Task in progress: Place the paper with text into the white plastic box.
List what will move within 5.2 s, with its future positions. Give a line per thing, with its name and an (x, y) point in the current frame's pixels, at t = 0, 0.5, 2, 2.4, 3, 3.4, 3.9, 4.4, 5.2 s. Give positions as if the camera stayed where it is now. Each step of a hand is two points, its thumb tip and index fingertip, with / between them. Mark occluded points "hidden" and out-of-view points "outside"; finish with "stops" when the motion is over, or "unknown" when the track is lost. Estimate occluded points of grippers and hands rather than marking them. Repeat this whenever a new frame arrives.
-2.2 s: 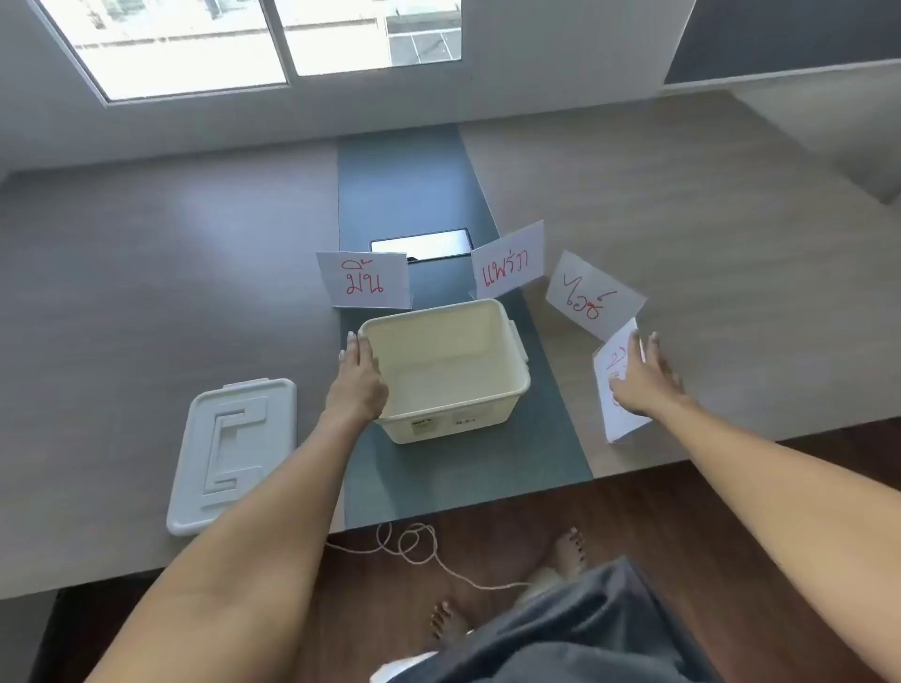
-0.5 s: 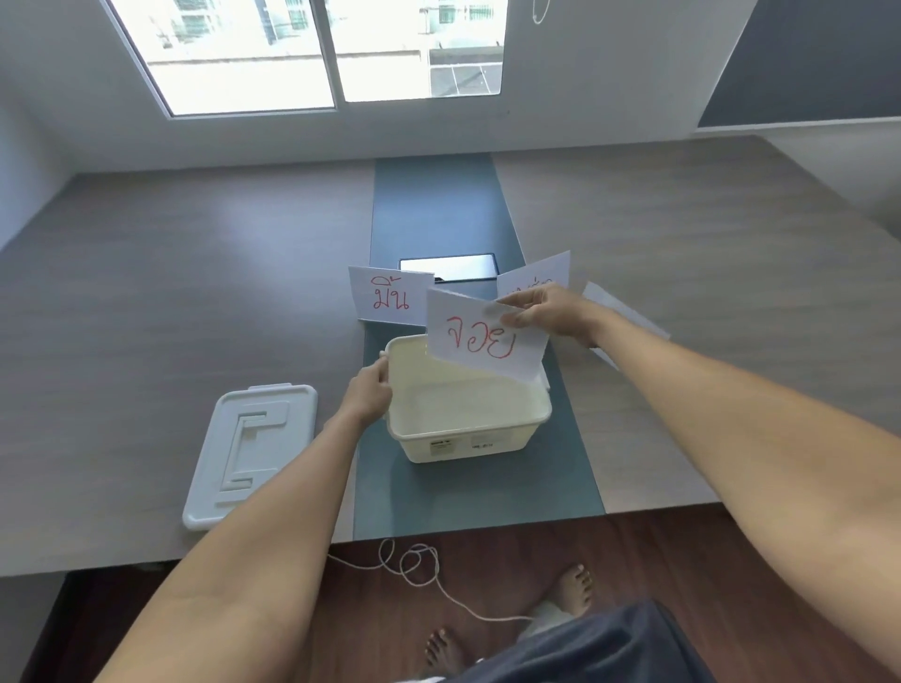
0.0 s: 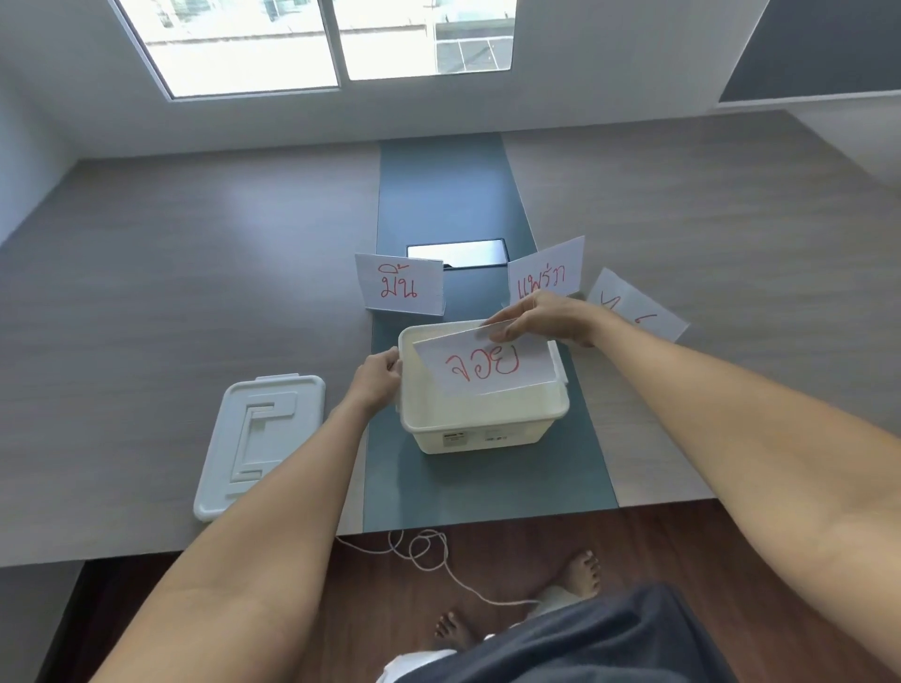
white name card reading จอย: (486, 360) (487, 408) (516, 419) (516, 419) (516, 419) hidden hidden hidden hidden
white name card reading ไอซ์: (633, 307) (633, 307) (616, 321) (615, 264) (536, 311) (522, 385) (503, 403) stops
white plastic box: (483, 390) (492, 377) (514, 373) (517, 376) (517, 383) (518, 377) (516, 377) (516, 364) (511, 352)
left hand: (401, 362)/(410, 371) (416, 353)/(426, 360) (443, 353)/(434, 319) (447, 357)/(434, 323) (450, 356)/(434, 327) (451, 348)/(436, 324) (444, 352)/(432, 327) (440, 346)/(431, 322) (441, 336)/(430, 314)
right hand: (496, 336)/(483, 328) (507, 397)/(490, 390) (645, 348)/(645, 339) (649, 285)/(641, 279) (574, 301)/(561, 298) (554, 371)/(539, 372) (531, 391)/(528, 393) (556, 258)/(548, 267) (570, 255)/(558, 257)

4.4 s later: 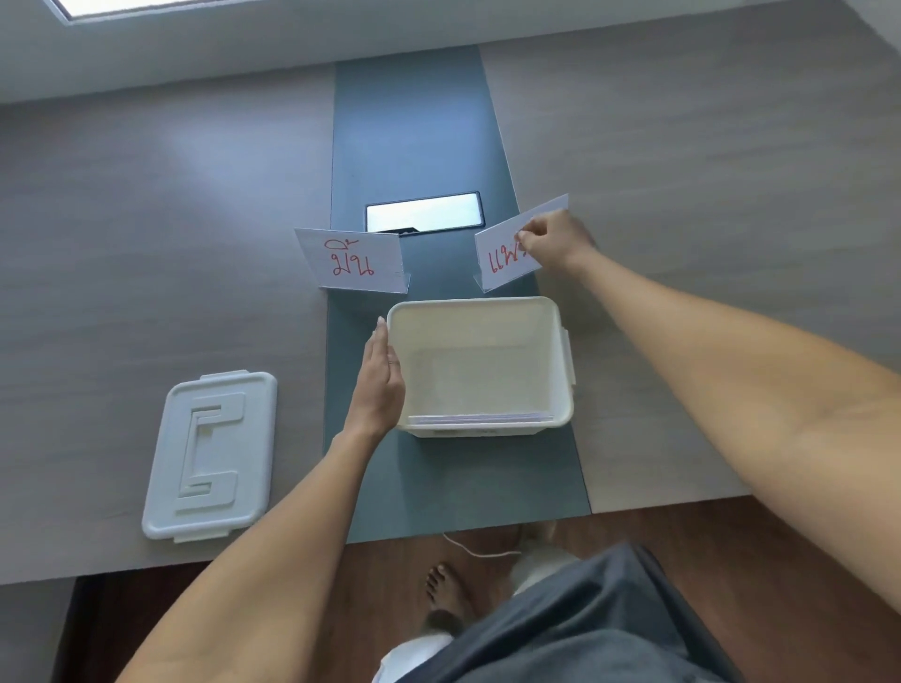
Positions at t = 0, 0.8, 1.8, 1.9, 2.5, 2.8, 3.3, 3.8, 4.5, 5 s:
white name card reading แพรวา: (515, 245) (518, 244) (433, 251) (425, 273) (416, 375) (406, 388) (393, 391) stops
white name card reading มิ้น: (352, 260) (352, 260) (352, 260) (352, 260) (352, 260) (352, 260) (352, 260) (352, 260) (362, 247) (357, 186)
white plastic box: (479, 366) (477, 347) (445, 361) (441, 364) (417, 364) (407, 359) (393, 353) stops
left hand: (389, 351)/(380, 319) (390, 338)/(379, 309) (356, 347)/(344, 321) (350, 349)/(338, 323) (327, 348)/(317, 323) (316, 344)/(308, 321) (301, 342)/(291, 319) (303, 347)/(290, 319) (302, 349)/(291, 313) (301, 348)/(292, 312)
right hand: (526, 236)/(519, 245) (549, 222)/(536, 223) (453, 212)/(447, 224) (447, 234)/(440, 246) (430, 344)/(422, 348) (418, 378)/(414, 377) (354, 276)/(357, 293) (382, 223)/(379, 214) (394, 232)/(386, 242) (399, 167)/(389, 172)

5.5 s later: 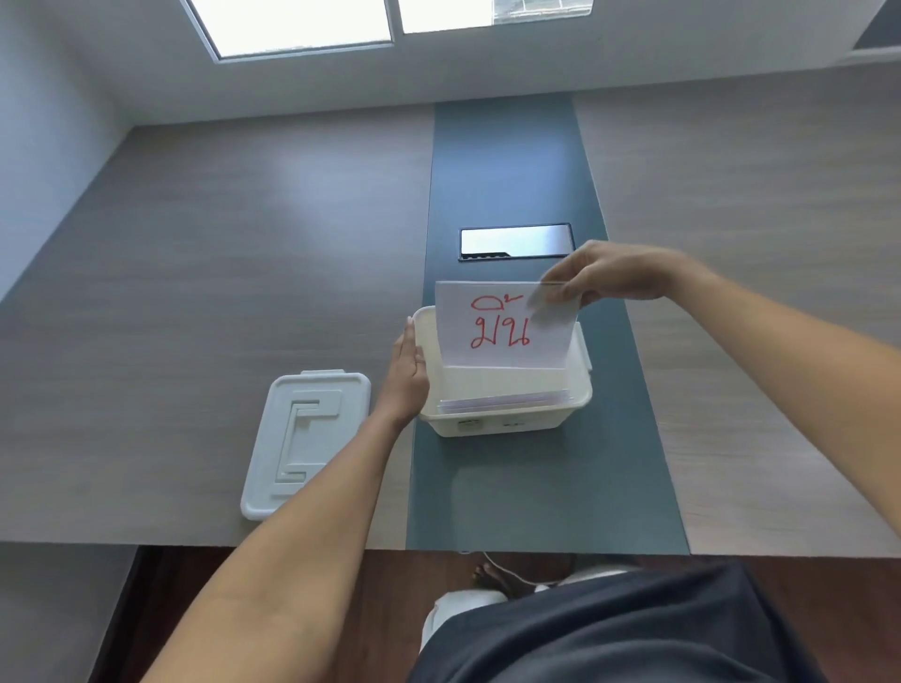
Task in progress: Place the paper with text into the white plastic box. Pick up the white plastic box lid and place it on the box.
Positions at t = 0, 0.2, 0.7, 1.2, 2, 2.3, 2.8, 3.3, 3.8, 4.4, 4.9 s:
white name card reading มิ้น: (504, 324) (501, 361) (506, 397) stops
white plastic box lid: (306, 441) (306, 441) (306, 441) (306, 441) (306, 441) (306, 441) (301, 447) (304, 447) (287, 432) (370, 323) (499, 309)
white plastic box: (503, 375) (502, 368) (501, 366) (502, 365) (497, 393) stops
left hand: (418, 347)/(410, 317) (420, 346)/(409, 318) (417, 348)/(408, 319) (416, 348)/(408, 318) (255, 426)/(216, 407) (239, 485)/(196, 477) (266, 503)/(239, 510) (264, 529)/(261, 528) (246, 517)/(239, 519) (291, 373)/(286, 368) (403, 316)/(400, 312)
right hand: (556, 301)/(533, 304) (547, 334)/(528, 337) (534, 385)/(530, 391) (518, 331)/(511, 335) (340, 331)/(325, 305) (311, 370)/(296, 344) (316, 399)/(305, 370) (311, 382)/(324, 390) (291, 347)/(296, 355) (426, 260)/(430, 268) (575, 262)/(579, 273)

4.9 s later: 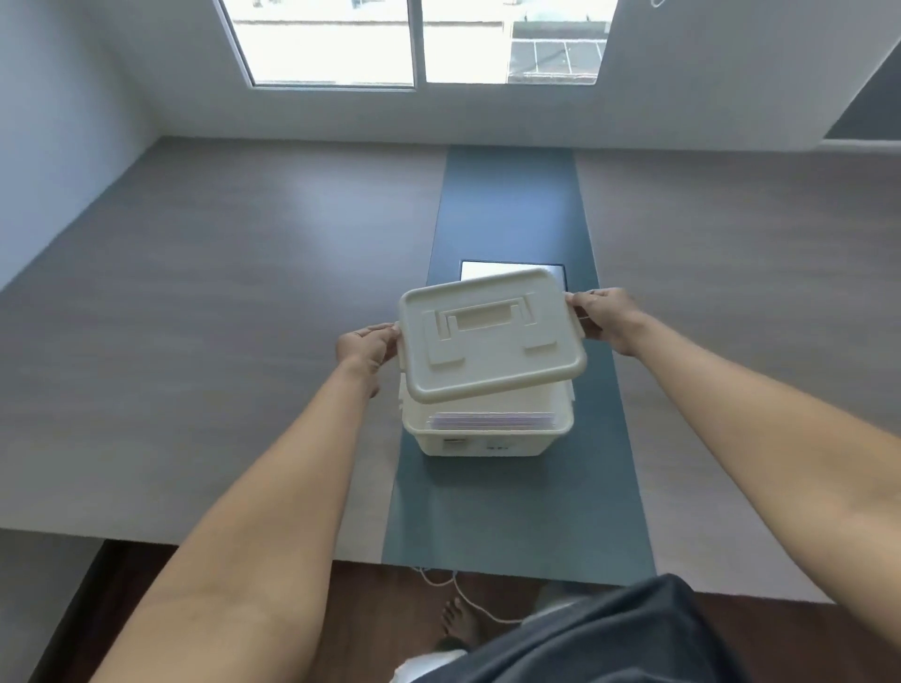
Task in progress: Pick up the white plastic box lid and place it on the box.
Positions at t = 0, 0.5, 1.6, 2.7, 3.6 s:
white plastic box lid: (491, 334) (488, 364) (488, 377) (491, 372) (506, 346)
white plastic box: (487, 415) (487, 415) (487, 415) (485, 428) (501, 399)
left hand: (401, 333)/(398, 329) (402, 353)/(399, 350) (405, 354)/(410, 371) (409, 351)/(421, 357) (439, 335)/(445, 323)
right hand: (564, 297)/(567, 307) (562, 336)/(565, 348) (563, 356)/(548, 382) (565, 353)/(567, 372) (569, 341)/(580, 343)

